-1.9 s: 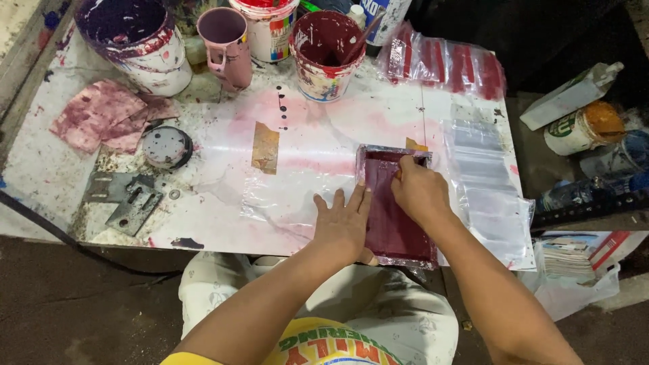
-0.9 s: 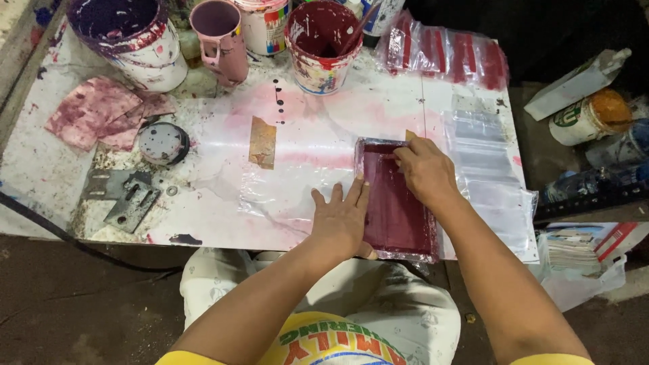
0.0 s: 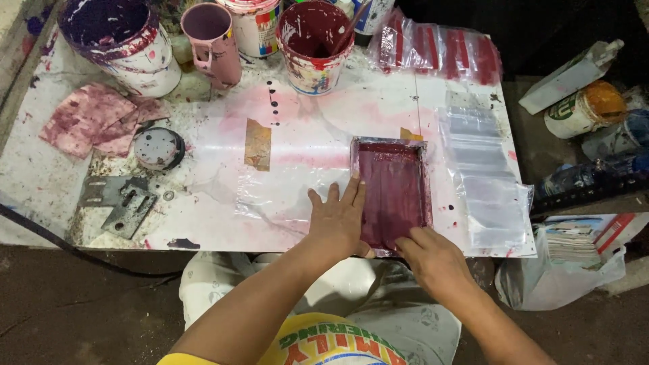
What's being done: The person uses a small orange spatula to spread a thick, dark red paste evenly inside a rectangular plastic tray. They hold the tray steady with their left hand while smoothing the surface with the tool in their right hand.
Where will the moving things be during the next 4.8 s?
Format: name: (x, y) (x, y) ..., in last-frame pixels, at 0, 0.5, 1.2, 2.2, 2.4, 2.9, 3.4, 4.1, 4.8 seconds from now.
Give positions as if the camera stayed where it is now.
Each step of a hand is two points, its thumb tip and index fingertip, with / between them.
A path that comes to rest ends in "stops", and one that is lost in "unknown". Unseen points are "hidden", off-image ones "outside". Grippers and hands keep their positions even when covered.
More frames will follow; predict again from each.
small orange spatula: (396, 157) (403, 157) (404, 159) (404, 158) (394, 155) (391, 177) (405, 221) (399, 167) (391, 154)
right hand: (400, 248)/(398, 242) (409, 154)/(413, 145) (403, 164)/(410, 160) (404, 163)/(407, 152) (399, 154)/(403, 151) (394, 178)/(397, 179) (403, 225)/(402, 221) (396, 174)/(404, 169) (393, 155)/(394, 153)

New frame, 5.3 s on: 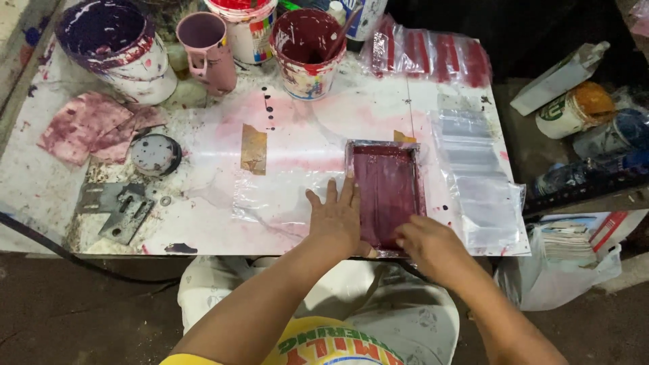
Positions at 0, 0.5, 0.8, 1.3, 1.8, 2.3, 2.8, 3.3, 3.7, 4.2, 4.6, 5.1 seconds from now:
small orange spatula: (399, 240) (395, 161) (393, 164) (380, 152) (375, 179) (399, 201) (397, 164) (391, 156) (392, 177) (401, 225) (400, 165) (405, 163)
right hand: (395, 239)/(401, 237) (390, 163)/(396, 158) (393, 169)/(400, 168) (387, 152)/(387, 148) (375, 178)/(378, 180) (402, 199)/(402, 196) (395, 169)/(405, 167) (394, 159)/(401, 154) (393, 178)/(395, 177) (399, 229)/(398, 220) (396, 169)/(401, 163) (402, 167)/(406, 162)

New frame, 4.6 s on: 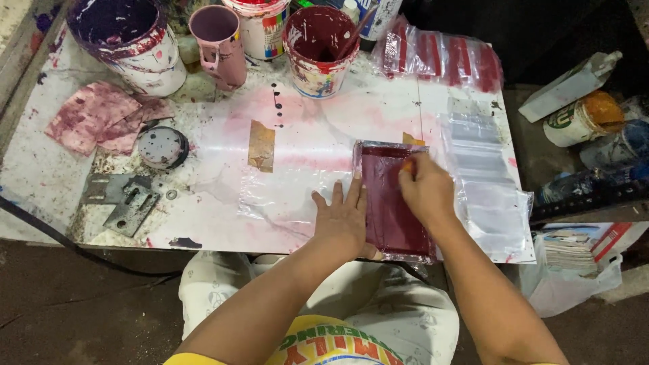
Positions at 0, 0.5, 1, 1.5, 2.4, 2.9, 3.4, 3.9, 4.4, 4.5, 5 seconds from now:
small orange spatula: (408, 167) (413, 165) (387, 162) (406, 225) (403, 172) (391, 152) (402, 230) (399, 236) (409, 193) (406, 187) (398, 157)
right hand: (404, 171)/(409, 165) (410, 170)/(414, 164) (392, 164)/(393, 163) (407, 226)/(408, 222) (403, 177)/(403, 169) (394, 151)/(395, 151) (401, 229)/(406, 235) (400, 227)/(389, 224) (416, 184)/(413, 181) (412, 184)/(412, 176) (402, 160)/(403, 154)

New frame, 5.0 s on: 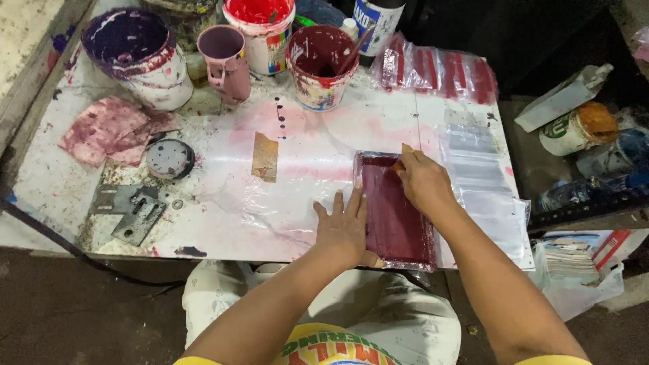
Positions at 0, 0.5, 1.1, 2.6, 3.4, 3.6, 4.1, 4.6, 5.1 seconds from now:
small orange spatula: (396, 167) (397, 201) (403, 218) (407, 171) (381, 168) (388, 226) (404, 199) (395, 171) (399, 260)
right hand: (400, 170)/(401, 165) (396, 202)/(401, 203) (409, 214)/(405, 206) (406, 173)/(406, 168) (384, 170)/(383, 167) (390, 226)/(388, 225) (410, 199)/(411, 193) (396, 175)/(397, 170) (402, 261)/(397, 253)

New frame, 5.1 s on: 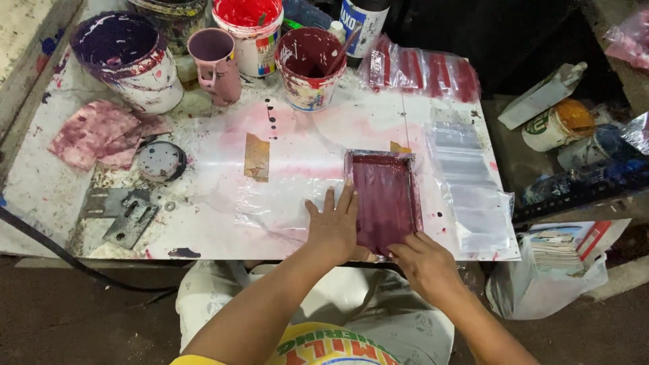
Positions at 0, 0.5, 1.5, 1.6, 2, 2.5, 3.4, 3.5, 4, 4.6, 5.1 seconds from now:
small orange spatula: (391, 253) (390, 256) (391, 163) (390, 159) (382, 164) (389, 166) (378, 204) (383, 241) (392, 174) (393, 243) (402, 166)
left hand: (377, 259)/(356, 193) (376, 260)/(356, 195) (368, 259)/(356, 199) (369, 259)/(356, 199) (368, 260)/(356, 198) (369, 259)/(356, 197) (370, 257)/(356, 197) (367, 256)/(356, 197) (366, 258)/(355, 198) (363, 258)/(355, 198) (369, 258)/(356, 198)
right hand: (394, 255)/(390, 247) (393, 258)/(389, 248) (392, 167)/(392, 155) (391, 163)/(392, 151) (387, 167)/(382, 160) (393, 166)/(388, 158) (383, 207)/(384, 206) (389, 243)/(386, 245) (394, 177)/(393, 172) (396, 244)/(391, 239) (404, 169)/(403, 167)

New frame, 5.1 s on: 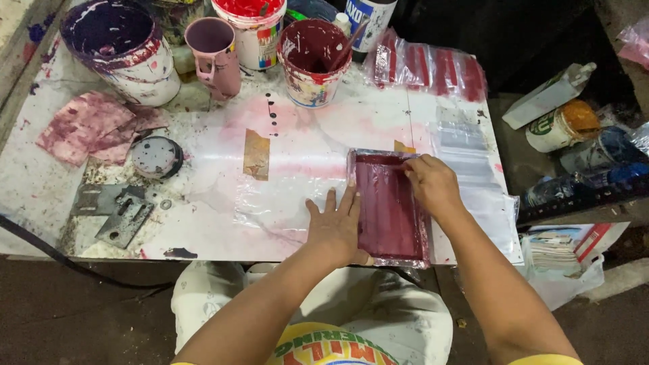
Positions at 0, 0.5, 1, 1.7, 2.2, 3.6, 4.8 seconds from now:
small orange spatula: (406, 167) (409, 255) (397, 166) (399, 254) (396, 169) (387, 165) (399, 171)
right hand: (407, 170)/(407, 168) (409, 260)/(404, 253) (398, 168)/(398, 163) (399, 255)/(394, 249) (399, 171)/(398, 162) (389, 167)/(388, 162) (397, 176)/(402, 171)

